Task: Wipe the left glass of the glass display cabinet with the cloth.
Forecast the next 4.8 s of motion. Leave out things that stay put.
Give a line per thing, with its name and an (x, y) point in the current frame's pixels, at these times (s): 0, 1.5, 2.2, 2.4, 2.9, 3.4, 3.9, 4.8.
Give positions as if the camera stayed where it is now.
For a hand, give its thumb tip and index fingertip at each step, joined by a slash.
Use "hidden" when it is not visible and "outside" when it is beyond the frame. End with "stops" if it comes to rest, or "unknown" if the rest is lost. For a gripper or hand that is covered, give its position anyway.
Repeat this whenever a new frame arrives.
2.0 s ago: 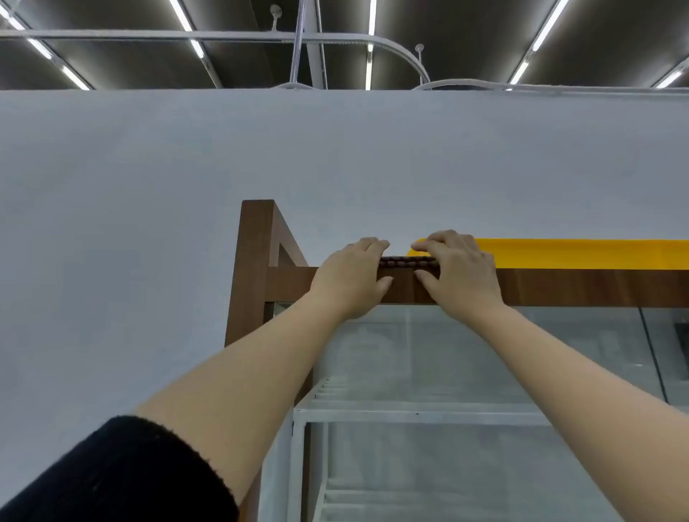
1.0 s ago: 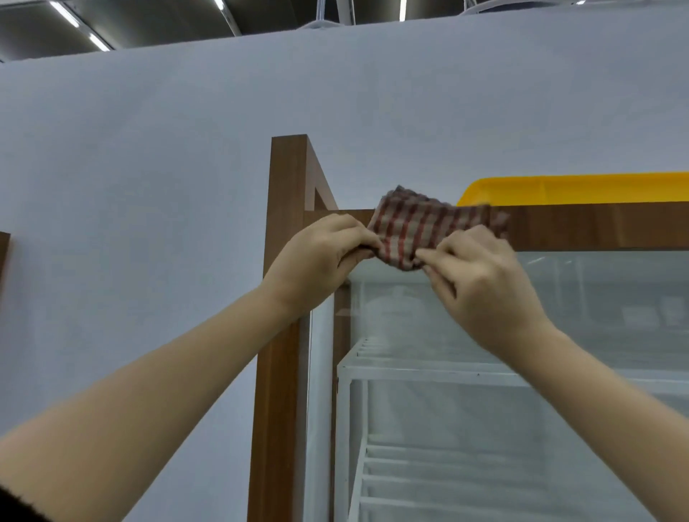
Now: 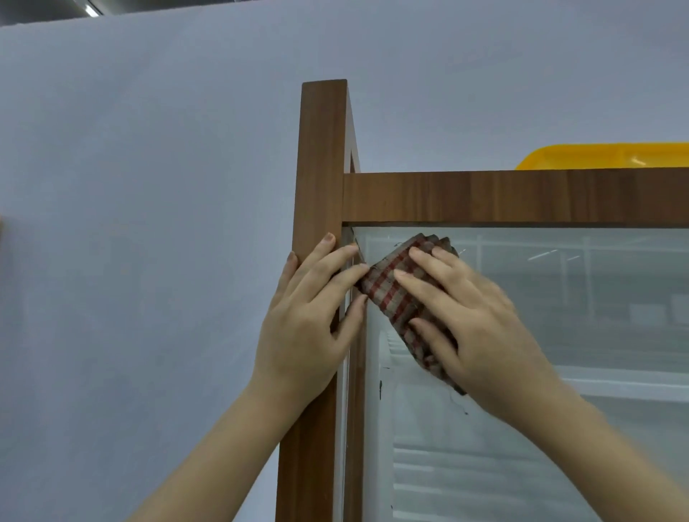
red and gray checkered cloth: (418, 301) (527, 342) (647, 351) (593, 375) outside outside outside outside
left hand: (359, 293)/(361, 260) (366, 311)/(355, 250) (474, 335)/(453, 273) (472, 335)/(452, 273) (473, 334)/(448, 275) (613, 332)/(581, 268) (616, 332)/(586, 266) outside
right hand: (416, 315)/(403, 268) (504, 339)/(496, 279) (614, 343)/(607, 282) (545, 368)/(544, 305) (661, 329)/(656, 268) (669, 338)/(663, 275) outside outside

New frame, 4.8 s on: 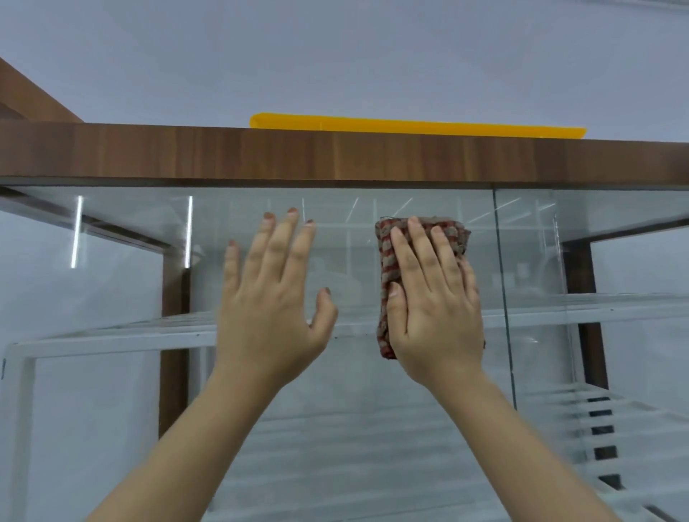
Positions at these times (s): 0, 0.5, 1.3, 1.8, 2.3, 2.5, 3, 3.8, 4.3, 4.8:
red and gray checkered cloth: (423, 285) (492, 260) (533, 281) (521, 305) (180, 437) (87, 461) (41, 471) (72, 410) (137, 445) (174, 412)
left hand: (324, 289)/(306, 222) (345, 291)/(326, 229) (344, 290)/(325, 230) (341, 293)/(327, 239) (44, 425)/(44, 352) outside outside outside outside (77, 430)/(67, 358)
right hand: (397, 280)/(401, 227) (468, 255)/(471, 203) (511, 273)/(520, 222) (514, 294)/(511, 259) (179, 424)/(174, 383) (85, 454)/(75, 409) (4, 469)/(29, 400) (50, 409)/(64, 343) (116, 442)/(140, 375) (150, 411)/(168, 347)

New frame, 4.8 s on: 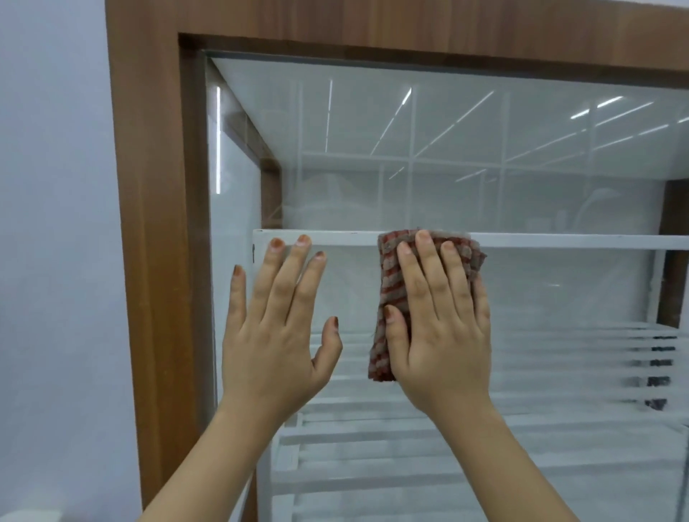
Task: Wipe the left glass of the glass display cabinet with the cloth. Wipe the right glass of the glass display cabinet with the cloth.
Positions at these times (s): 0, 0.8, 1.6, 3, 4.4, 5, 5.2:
red and gray checkered cloth: (425, 301) (502, 300) (546, 324) (674, 321) outside (334, 459) (323, 477)
left hand: (330, 312)/(313, 247) (330, 310)/(310, 248) (468, 323)/(454, 261) (569, 329)/(561, 261) (556, 350)/(551, 287) (250, 452)/(231, 385) (247, 452)/(232, 385)
right hand: (395, 300)/(411, 242) (472, 297)/(490, 240) (511, 321)/(527, 265) (639, 318)/(653, 264) outside (333, 456)/(325, 412) (303, 470)/(302, 423)

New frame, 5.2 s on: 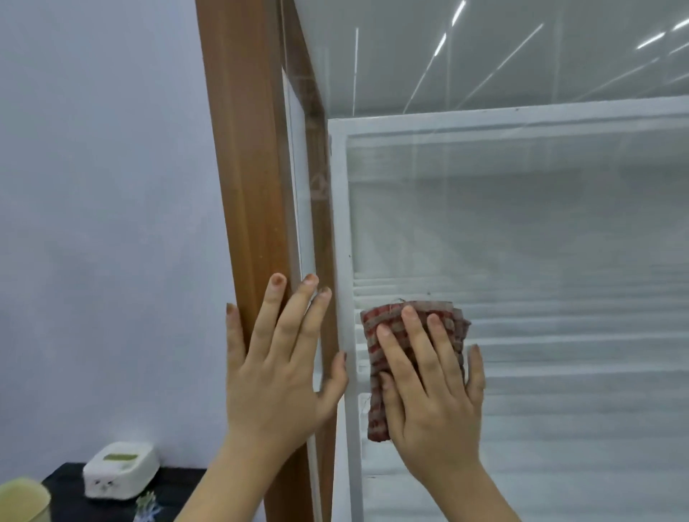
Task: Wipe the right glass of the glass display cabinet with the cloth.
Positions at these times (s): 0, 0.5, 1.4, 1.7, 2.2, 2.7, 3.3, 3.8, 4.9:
red and gray checkered cloth: (415, 366) (447, 352) (484, 365) (495, 351) (547, 369) (620, 335) (635, 346) outside outside
left hand: (336, 346)/(318, 282) (334, 342)/(314, 281) (374, 347)/(341, 281) (419, 349)/(395, 285) (418, 350)/(394, 287) (419, 348)/(392, 286) (561, 336)/(558, 271) (554, 335)/(548, 273) (658, 351)/(670, 288)
right hand: (391, 364)/(390, 316) (422, 346)/(437, 295) (454, 359)/(472, 306) (466, 342)/(475, 290) (517, 359)/(528, 310) (587, 328)/(602, 275) (601, 338)/(617, 286) (686, 344)/outside outside

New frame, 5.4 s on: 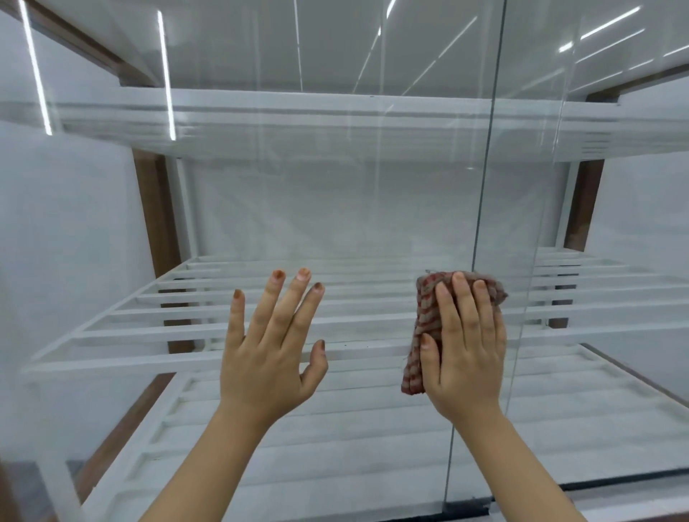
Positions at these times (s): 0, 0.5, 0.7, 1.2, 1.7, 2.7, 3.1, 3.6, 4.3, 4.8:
red and gray checkered cloth: (452, 332) (489, 332) (485, 335) (157, 437) (115, 460) (96, 478) (151, 511) (189, 473) (216, 476) (268, 494)
left hand: (317, 330)/(312, 276) (316, 331)/(311, 277) (289, 352)/(290, 294) (52, 466)/(65, 400) (49, 473)/(34, 421) (38, 496)/(15, 441) (39, 497)/(16, 440) (35, 500)/(12, 442) (161, 481)/(135, 430) (158, 484)/(130, 434)
right hand: (430, 324)/(447, 279) (470, 324)/(486, 281) (480, 328)/(486, 292) (157, 440)/(165, 396) (101, 456)/(95, 420) (59, 486)/(49, 437) (125, 505)/(121, 463) (161, 472)/(165, 422) (191, 475)/(199, 427) (246, 491)/(244, 449)

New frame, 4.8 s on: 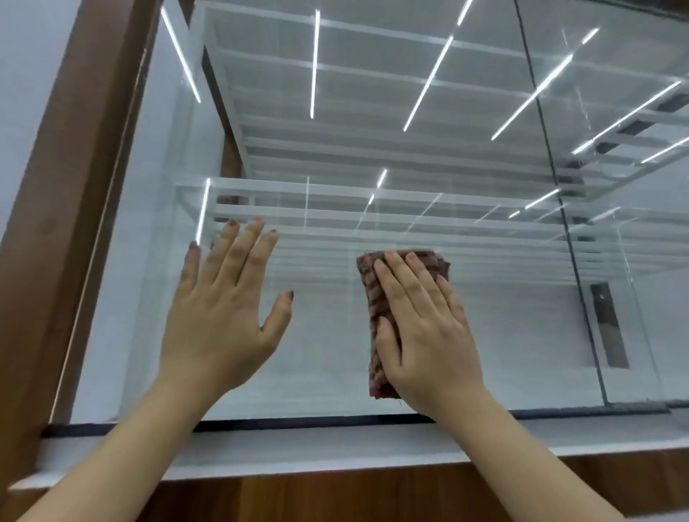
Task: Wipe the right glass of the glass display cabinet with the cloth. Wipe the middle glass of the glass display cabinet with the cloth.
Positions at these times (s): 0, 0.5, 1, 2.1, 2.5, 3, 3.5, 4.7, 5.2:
red and gray checkered cloth: (406, 321) (493, 291) (509, 286) (611, 315) (632, 296) (628, 289) (597, 112) (590, 40) (611, 48)
left hand: (287, 290)/(271, 228) (289, 289)/(270, 230) (446, 291)/(419, 240) (524, 295)/(490, 242) (558, 310)/(531, 257) (561, 311)/(532, 259) (586, 61)/(575, 26) (558, 23)/(540, 4) (559, 24)/(540, 3)
right hand: (381, 314)/(381, 260) (473, 284)/(474, 237) (492, 278)/(485, 232) (591, 306)/(591, 260) (624, 287)/(622, 244) (633, 274)/(617, 238) (615, 88)/(606, 67) (575, 37)/(570, 18) (597, 42)/(593, 25)

